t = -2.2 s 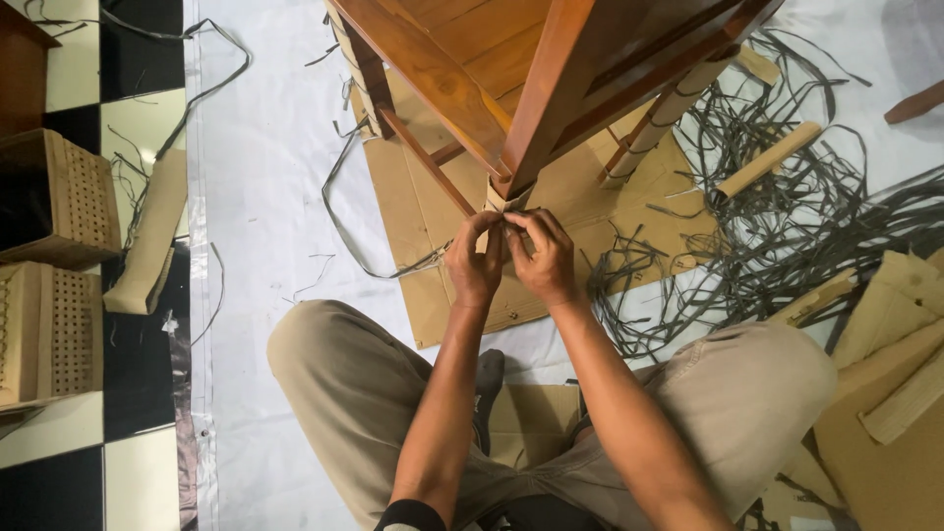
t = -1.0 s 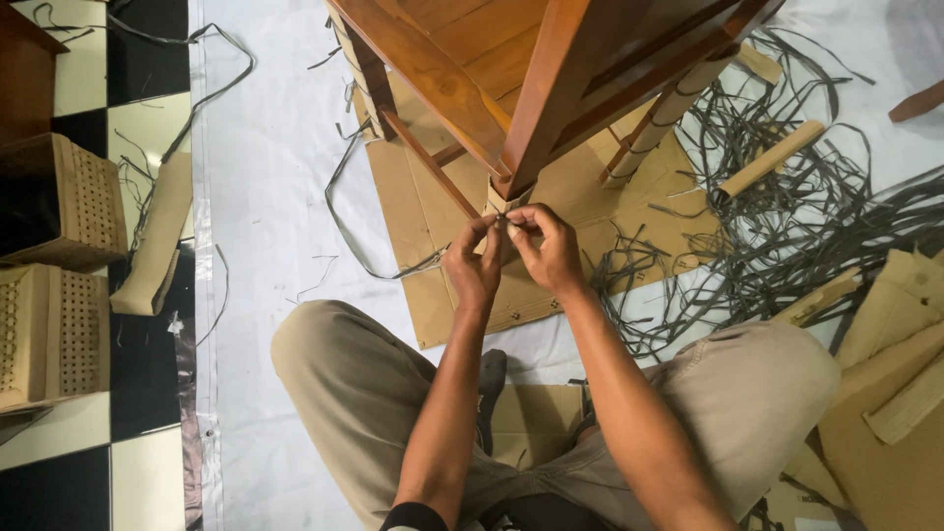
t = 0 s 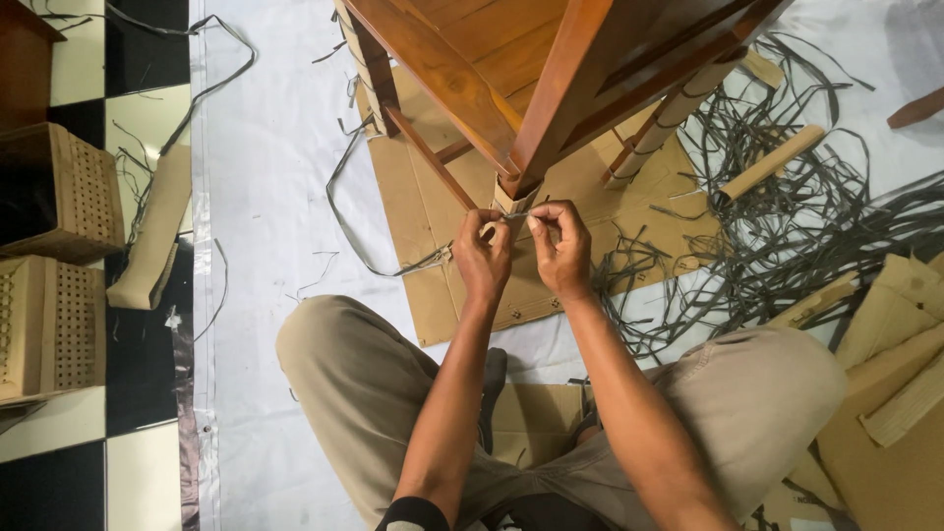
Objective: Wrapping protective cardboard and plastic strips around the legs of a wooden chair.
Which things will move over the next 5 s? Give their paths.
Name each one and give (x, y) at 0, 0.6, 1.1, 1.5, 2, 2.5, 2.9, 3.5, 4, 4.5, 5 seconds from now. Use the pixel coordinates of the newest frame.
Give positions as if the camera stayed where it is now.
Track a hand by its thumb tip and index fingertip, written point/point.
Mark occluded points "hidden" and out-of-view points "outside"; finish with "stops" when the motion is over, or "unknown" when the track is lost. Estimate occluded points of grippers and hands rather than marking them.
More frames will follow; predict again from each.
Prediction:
short dark plastic strip: hidden hidden hidden (606, 305) (612, 300) (596, 292) (593, 290) (543, 241) (518, 230) (502, 239) (490, 231)
left hand: (500, 223)/(500, 219) (511, 242)/(494, 227) (552, 301)/(545, 299) (571, 321)/(565, 317) (573, 317)/(568, 314) (595, 280)/(597, 283) (526, 262)/(501, 249) (513, 236)/(486, 207) (484, 231)/(485, 205) (493, 193)/(504, 202) (476, 213)/(482, 205)
right hand: (531, 217)/(532, 213) (580, 214)/(585, 202) (636, 276)/(638, 273) (599, 332)/(598, 323) (615, 292)/(619, 282) (597, 292)/(598, 285) (599, 279)/(600, 284) (544, 242)/(546, 243) (528, 223)/(523, 220) (489, 245)/(511, 229) (491, 234)/(521, 212)

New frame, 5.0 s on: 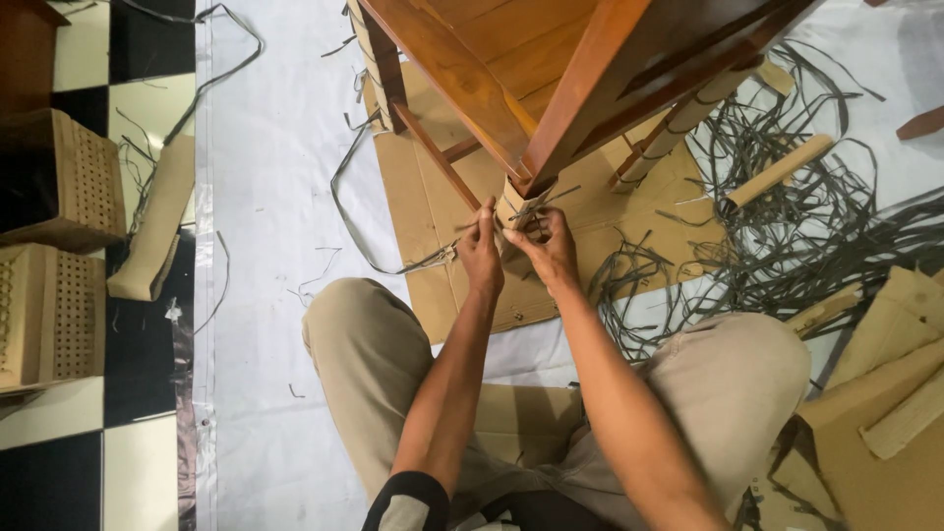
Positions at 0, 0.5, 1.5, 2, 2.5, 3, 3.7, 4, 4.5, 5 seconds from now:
left hand: (486, 209)/(492, 201) (494, 232)/(491, 231) (514, 258)/(511, 264) (496, 241)/(498, 250) (504, 241)/(506, 254) (491, 238)/(495, 229) (506, 234)/(505, 235) (508, 242)/(507, 229) (503, 250)/(499, 257) (479, 223)/(485, 230)
right hand: (499, 230)/(529, 209) (520, 233)/(518, 233) (502, 240)/(506, 237) (502, 241)/(507, 238) (513, 246)/(511, 236) (512, 243)/(512, 240) (517, 240)/(513, 234) stops

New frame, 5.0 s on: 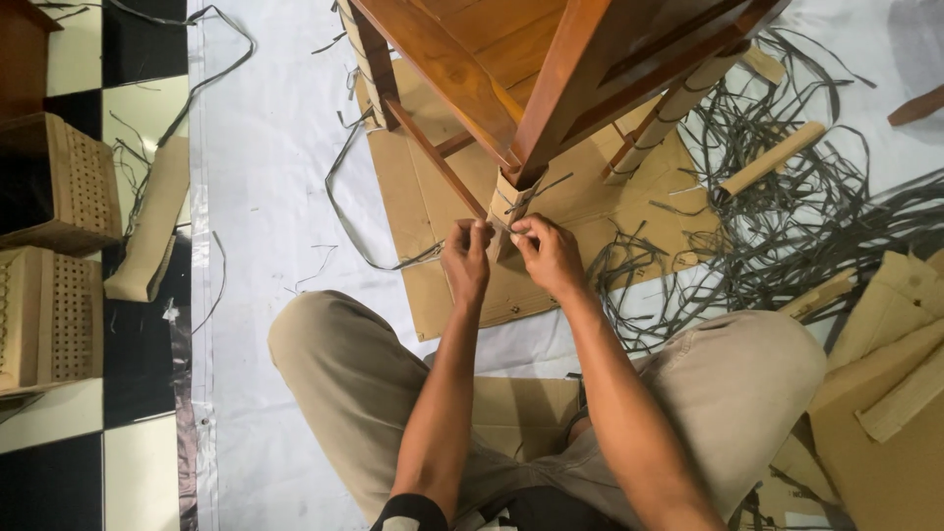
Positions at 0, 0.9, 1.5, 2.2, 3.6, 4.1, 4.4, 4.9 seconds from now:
left hand: (477, 222)/(484, 229) (476, 221)/(477, 225) (493, 232)/(492, 235) (501, 228)/(501, 237) (485, 227)/(492, 233) (496, 229)/(494, 227) (488, 225)/(485, 222) (486, 221)/(484, 220)
right hand: (517, 239)/(513, 230) (516, 238)/(513, 231) (506, 242)/(494, 234) (503, 242)/(501, 236) (501, 241)/(496, 234) (500, 241)/(497, 233) (509, 239)/(511, 229) (516, 238)/(524, 223)

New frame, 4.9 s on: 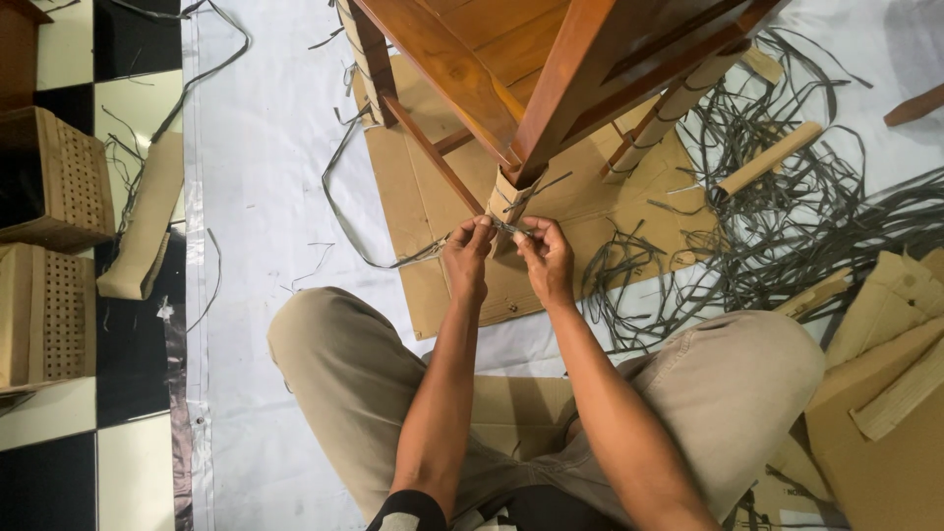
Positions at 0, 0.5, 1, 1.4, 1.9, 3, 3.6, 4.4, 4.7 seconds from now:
short dark plastic strip: hidden hidden hidden hidden hidden (589, 279) (587, 285) (520, 285) (541, 286)
left hand: (487, 219)/(485, 218) (488, 220)/(485, 220) (482, 220)/(482, 222) (481, 217)/(480, 220) (482, 221)/(483, 224) (546, 332)/(543, 327) (544, 328)/(542, 325) (520, 302)/(519, 300) (531, 311)/(530, 305)
right hand: (517, 236)/(525, 220) (521, 236)/(530, 220) (529, 231)/(540, 218) (530, 232)/(541, 218) (535, 237)/(542, 228) (565, 315)/(570, 307) (567, 313)/(574, 301) (527, 326)/(525, 329) (549, 289)/(542, 292)

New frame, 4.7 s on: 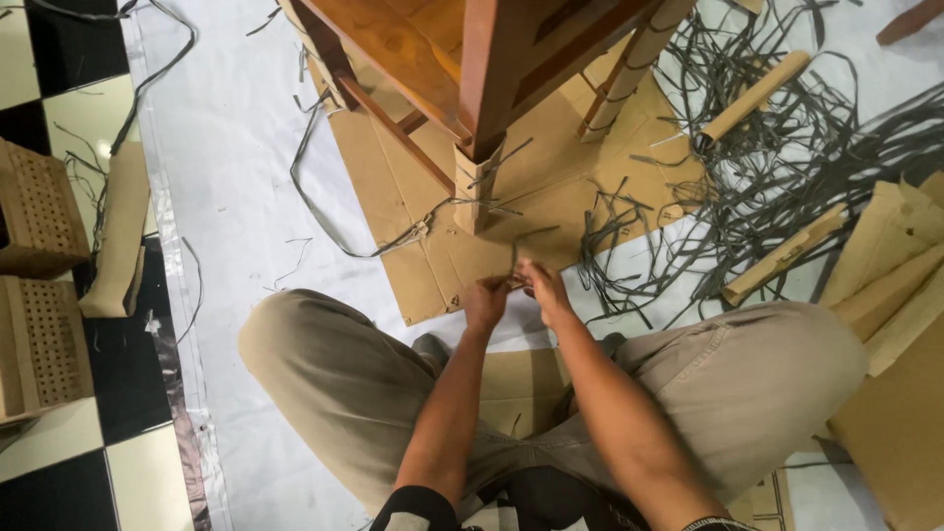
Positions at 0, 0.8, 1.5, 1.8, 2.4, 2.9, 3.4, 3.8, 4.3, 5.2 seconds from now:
short dark plastic strip: (515, 260) (507, 230) (460, 184) (472, 201) (486, 219) (488, 221) (490, 231) (484, 222) (485, 223) (476, 221)
left hand: (508, 286)/(508, 280) (440, 192)/(438, 181) (431, 187)/(431, 184) (444, 203)/(447, 209) (477, 208)/(477, 212) (481, 211)/(481, 216) (484, 218)/(482, 222) (486, 223)/(484, 228) (494, 235)/(491, 231) (459, 215)/(472, 219)
right hand: (521, 261)/(516, 265) (511, 171)/(507, 170) (491, 178)/(497, 180) (500, 200)/(500, 190) (492, 219)/(494, 213) (490, 226)/(489, 220) (482, 239)/(483, 236) (490, 217)/(493, 214) (481, 216)/(485, 212) (481, 225)/(479, 222)

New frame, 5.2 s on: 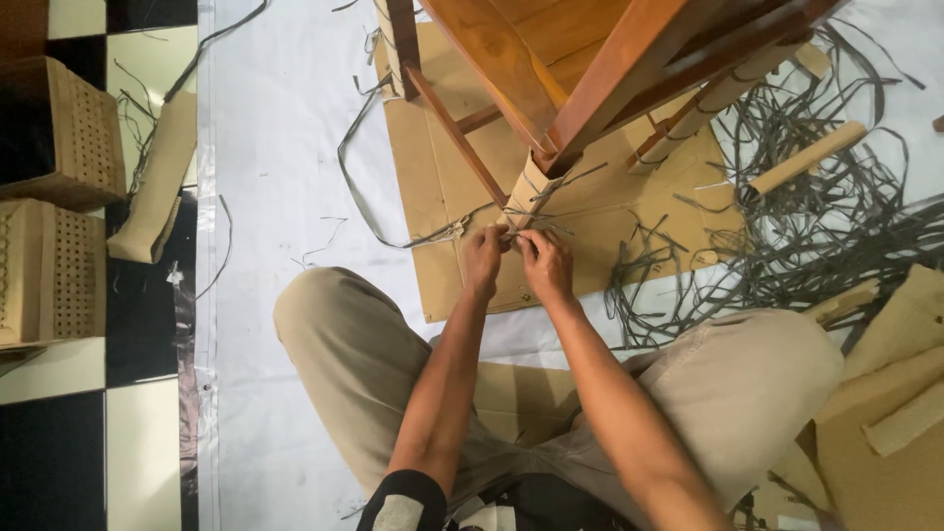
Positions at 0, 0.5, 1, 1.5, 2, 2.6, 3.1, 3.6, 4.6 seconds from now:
left hand: (496, 224)/(507, 230) (514, 231)/(514, 233) (516, 233)/(513, 225) (508, 248)/(505, 245) (497, 238)/(495, 236) (501, 241)/(511, 233) (513, 247)/(521, 244) (515, 236)/(512, 237) (517, 233)/(516, 238)
right hand: (519, 240)/(517, 236) (523, 240)/(527, 235) (523, 244)/(516, 235) (527, 246)/(526, 232) (533, 236)/(538, 234) (533, 237)/(534, 232) (523, 238)/(522, 230) (518, 242)/(516, 234) (524, 247)/(523, 240)

